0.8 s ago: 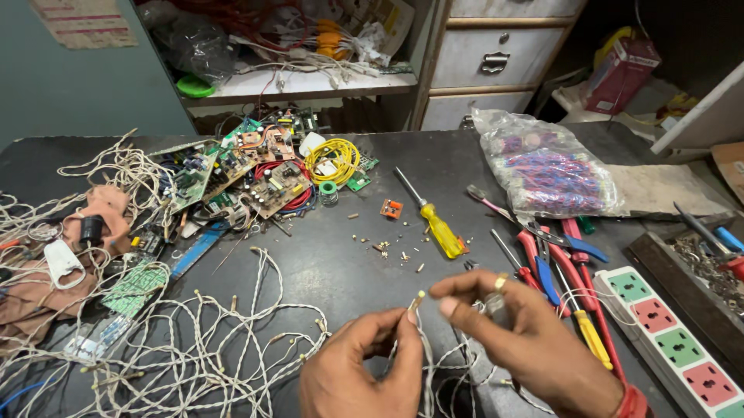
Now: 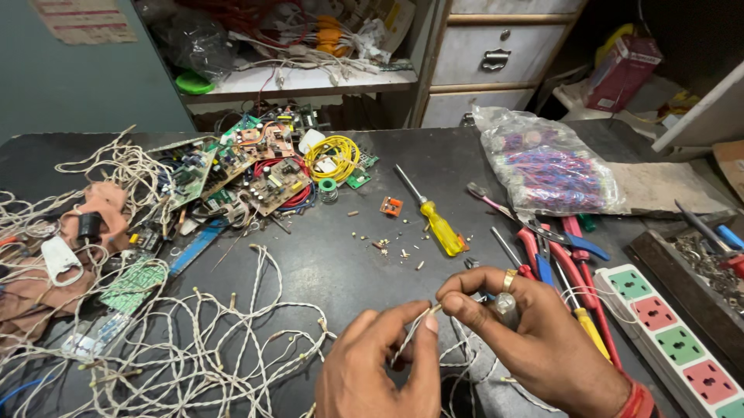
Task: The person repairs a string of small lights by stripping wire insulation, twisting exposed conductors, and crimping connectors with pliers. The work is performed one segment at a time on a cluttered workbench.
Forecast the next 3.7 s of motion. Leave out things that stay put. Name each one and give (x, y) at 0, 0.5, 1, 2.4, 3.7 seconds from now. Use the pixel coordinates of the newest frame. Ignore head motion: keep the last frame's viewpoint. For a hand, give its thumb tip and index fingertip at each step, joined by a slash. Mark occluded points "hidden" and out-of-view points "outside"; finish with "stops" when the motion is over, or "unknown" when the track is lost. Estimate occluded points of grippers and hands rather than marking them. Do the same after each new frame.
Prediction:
white twisted string of small lights: (421, 319) (423, 316) (424, 318) (436, 331) (422, 326)
clear-handled tester screwdriver: (503, 308) (506, 305) (504, 309) (553, 299) (562, 299)
left hand: (428, 325)/(425, 302) (431, 329)/(418, 309) (432, 323)/(424, 314) (437, 329)/(425, 327) (421, 329)/(407, 325)
right hand: (452, 307)/(446, 306) (453, 305)/(445, 308) (456, 308)/(451, 305) (648, 282)/(592, 316) (658, 292)/(604, 319)

